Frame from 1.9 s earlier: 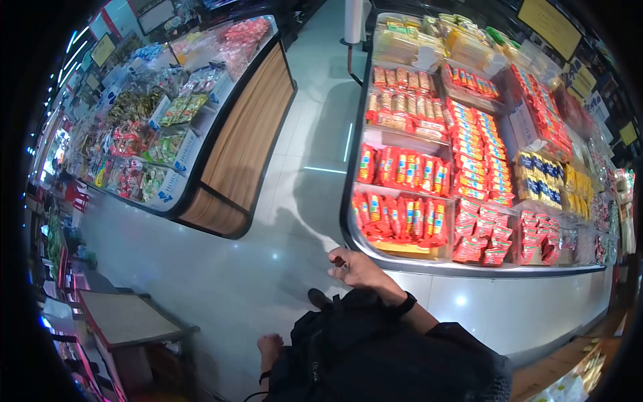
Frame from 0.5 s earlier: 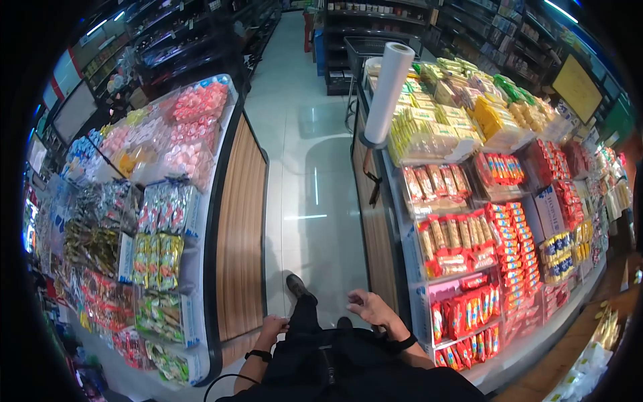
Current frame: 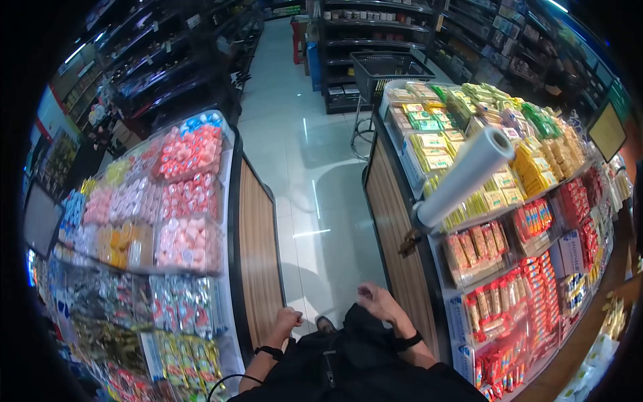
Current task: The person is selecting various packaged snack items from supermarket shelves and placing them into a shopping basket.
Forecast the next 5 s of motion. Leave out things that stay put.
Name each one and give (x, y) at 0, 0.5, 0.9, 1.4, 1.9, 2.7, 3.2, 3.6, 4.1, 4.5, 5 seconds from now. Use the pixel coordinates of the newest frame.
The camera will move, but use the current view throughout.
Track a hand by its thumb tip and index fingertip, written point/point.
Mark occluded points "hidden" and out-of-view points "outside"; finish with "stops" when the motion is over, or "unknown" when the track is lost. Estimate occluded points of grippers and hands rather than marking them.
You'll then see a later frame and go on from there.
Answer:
left hand: (302, 313)/(300, 318) (293, 220)/(289, 220) (297, 160)/(296, 159) (312, 104)/(311, 103) (346, 61)/(345, 61) (348, 51)/(353, 45) (360, 55)/(364, 54) (370, 55)/(373, 54) (368, 54)/(377, 55) (390, 53)/(399, 49) (405, 56)/(413, 53)
right hand: (357, 300)/(361, 288) (360, 195)/(363, 192) (359, 142)/(363, 141) (353, 93)/(356, 94) (375, 69)/(377, 70) (372, 65)/(377, 62) (373, 68)/(378, 67) (374, 67)/(378, 66) (371, 69)/(379, 69) (371, 69)/(378, 70) (370, 71)/(374, 72)

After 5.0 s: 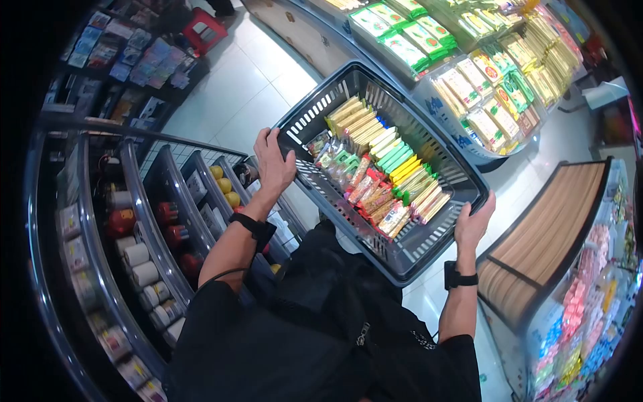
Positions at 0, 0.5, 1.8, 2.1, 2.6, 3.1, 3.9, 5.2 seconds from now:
left hand: (291, 152)/(275, 129) (292, 196)/(295, 198) (322, 254)/(326, 255) (322, 253)/(327, 251) (321, 254)/(325, 253) (329, 248)/(328, 253) (299, 210)/(300, 209) (299, 150)/(300, 146)

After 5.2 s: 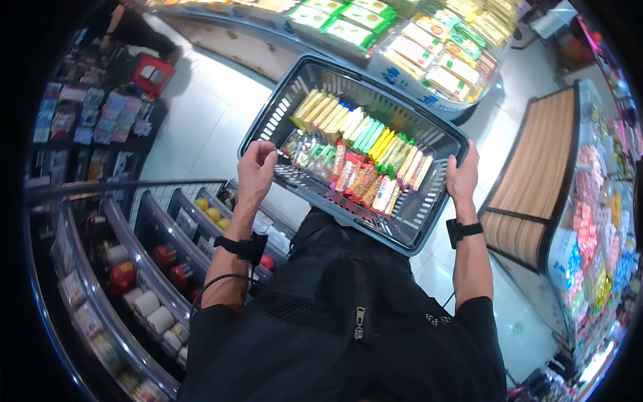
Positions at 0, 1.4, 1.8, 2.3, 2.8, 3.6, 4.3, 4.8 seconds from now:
left hand: (274, 152)/(274, 149) (267, 143)/(265, 136) stops
right hand: (454, 157)/(471, 141) (396, 166)/(423, 154) (396, 167)/(427, 149) (398, 166)/(426, 149) (401, 165)/(426, 148) (402, 164)/(424, 149) (316, 167)/(310, 157) (307, 163)/(300, 153)

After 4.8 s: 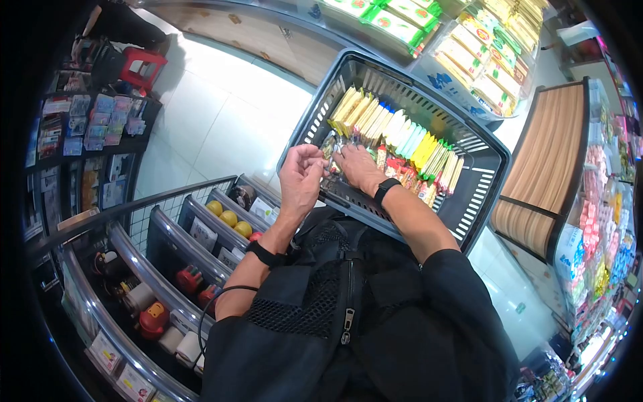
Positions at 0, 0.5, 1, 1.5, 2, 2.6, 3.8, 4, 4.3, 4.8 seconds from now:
clear bag of colorful mixed beans: (331, 148) (331, 148) (331, 148) (338, 150) (337, 153) (337, 155) (343, 156) stops
left hand: (320, 161)/(317, 150) (322, 161)/(319, 150) (329, 154)/(317, 136) (341, 145)/(332, 135) (344, 158)/(329, 145) (345, 155)/(340, 149) (343, 153)/(339, 147) (342, 153)/(337, 147) (343, 154)/(336, 147) (350, 160)/(344, 153)
right hand: (347, 170)/(338, 158) (348, 172)/(338, 159) (346, 172)/(338, 161) (356, 177)/(349, 167) (361, 181)/(354, 171) (363, 180)/(356, 168) (365, 178)/(357, 166) stops

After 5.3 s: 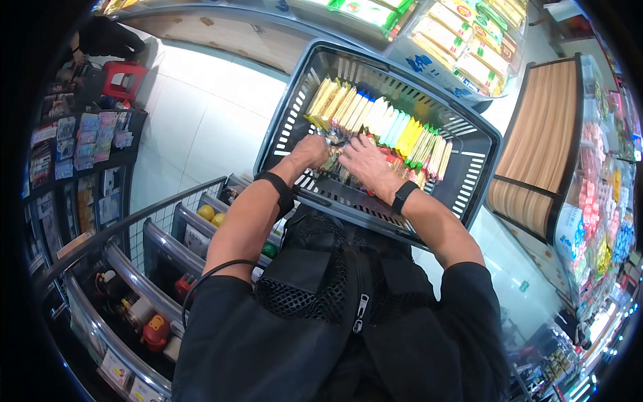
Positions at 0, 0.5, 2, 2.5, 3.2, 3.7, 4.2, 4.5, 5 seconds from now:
clear bag of colorful mixed beans: (332, 150) (334, 151) (326, 150) (325, 150) (318, 139) (315, 122) (315, 132) (337, 148) (366, 147)
clear snack packets with green labels: (345, 172) (345, 172) (349, 170) (346, 171) (342, 168) (345, 166) (380, 180) (419, 193) (461, 203)
left hand: (327, 151)/(321, 149) (327, 155)/(325, 151) (315, 148)/(312, 146) (314, 148)/(309, 146) (304, 149)/(300, 138) (297, 141)/(298, 126) (281, 149)/(278, 153) (304, 156)/(303, 155) (329, 156)/(329, 153)
right hand: (352, 165)/(348, 161) (357, 167)/(353, 164) (365, 169)/(353, 157) (355, 175)/(349, 156) (356, 159)/(348, 153) (363, 162)/(354, 148) (399, 175)/(391, 160) (439, 186)/(416, 169) (472, 202)/(451, 176)

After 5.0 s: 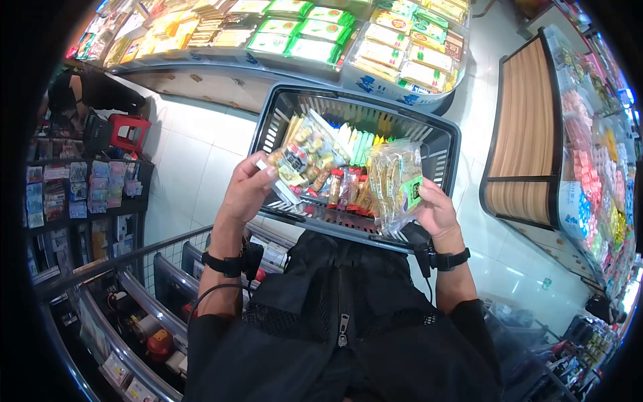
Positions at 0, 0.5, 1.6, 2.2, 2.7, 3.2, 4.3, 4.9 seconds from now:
clear bag of colorful mixed beans: (304, 158) (347, 187) (392, 218) (378, 215) (489, 215) (553, 198) (560, 55) (550, 31)
clear snack packets with green labels: (396, 186) (408, 185) (442, 201) (427, 205) (507, 212) (560, 205) (565, 76) (557, 49)
left hand: (275, 169)/(277, 167) (328, 189)/(333, 176) (372, 229)/(364, 229) (358, 222)/(355, 213) (489, 226)/(480, 198) (556, 203)/(548, 177) (561, 53)/(556, 47) (555, 33)/(546, 27)
right hand: (421, 188)/(399, 171) (430, 184)/(410, 167) (461, 204)/(440, 190) (448, 211)/(427, 193) (522, 218)/(507, 202) (568, 213)/(558, 197) (574, 82)/(562, 71) (564, 53)/(555, 47)

